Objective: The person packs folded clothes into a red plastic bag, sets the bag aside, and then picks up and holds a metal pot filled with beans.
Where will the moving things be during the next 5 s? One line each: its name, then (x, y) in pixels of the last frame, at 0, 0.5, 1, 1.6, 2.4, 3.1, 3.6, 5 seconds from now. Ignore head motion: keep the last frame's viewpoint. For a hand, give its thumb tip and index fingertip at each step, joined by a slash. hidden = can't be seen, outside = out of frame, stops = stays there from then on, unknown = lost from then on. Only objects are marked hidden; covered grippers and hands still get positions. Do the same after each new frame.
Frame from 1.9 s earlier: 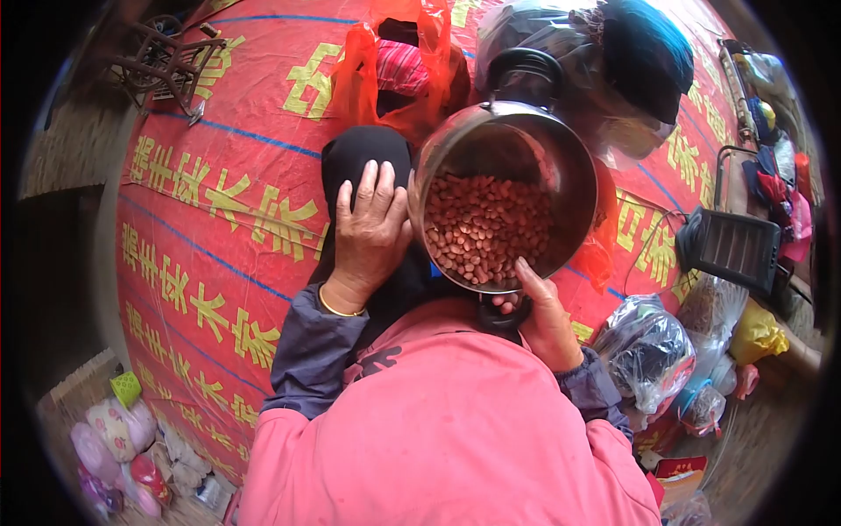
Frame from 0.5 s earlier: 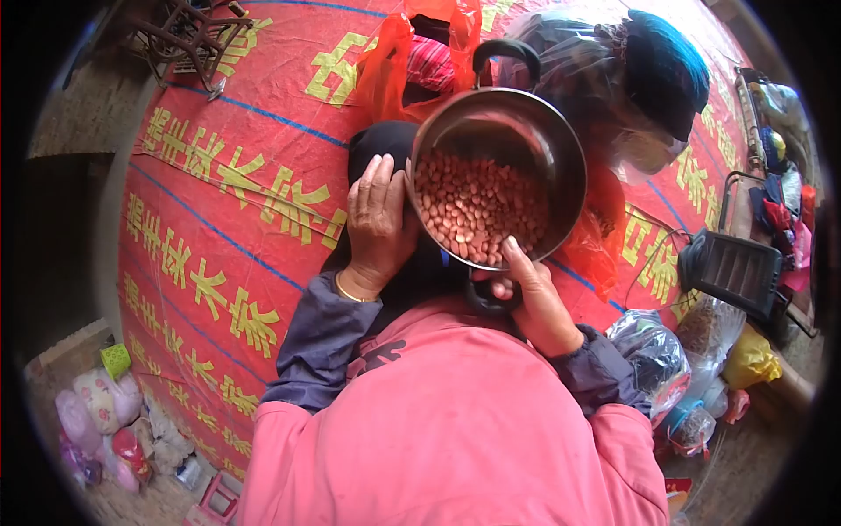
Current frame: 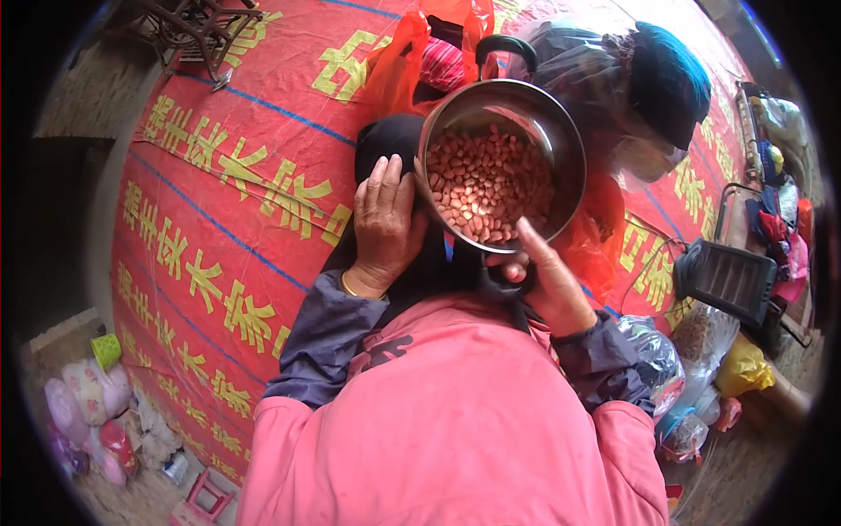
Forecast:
left hand: (422, 201)/(410, 172) (431, 197)/(418, 171) stops
right hand: (529, 216)/(500, 229) (530, 216)/(501, 233) (537, 220)/(507, 229) (538, 227)/(513, 239) (541, 230)/(512, 241) (539, 231)/(511, 242) (536, 236)/(509, 242) unknown

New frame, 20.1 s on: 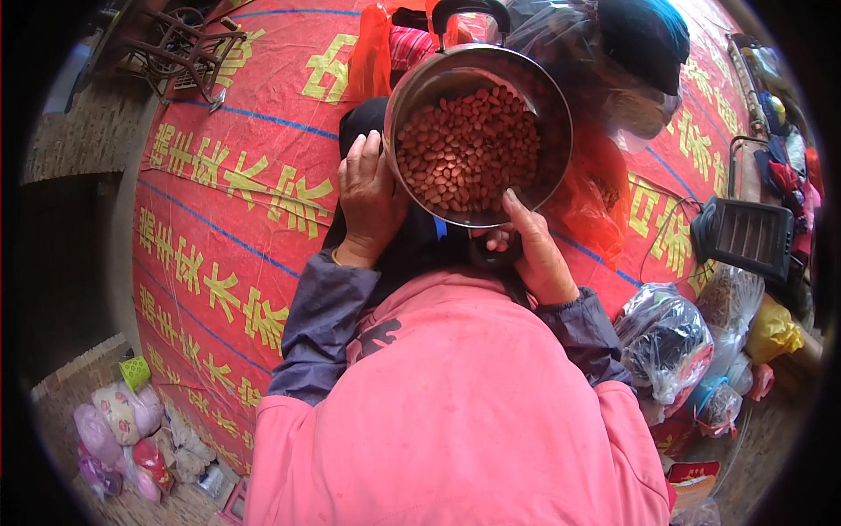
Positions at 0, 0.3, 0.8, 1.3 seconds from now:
left hand: (406, 171)/(389, 139) (406, 173)/(388, 141) (406, 173)/(387, 139) (359, 160)/(343, 141)

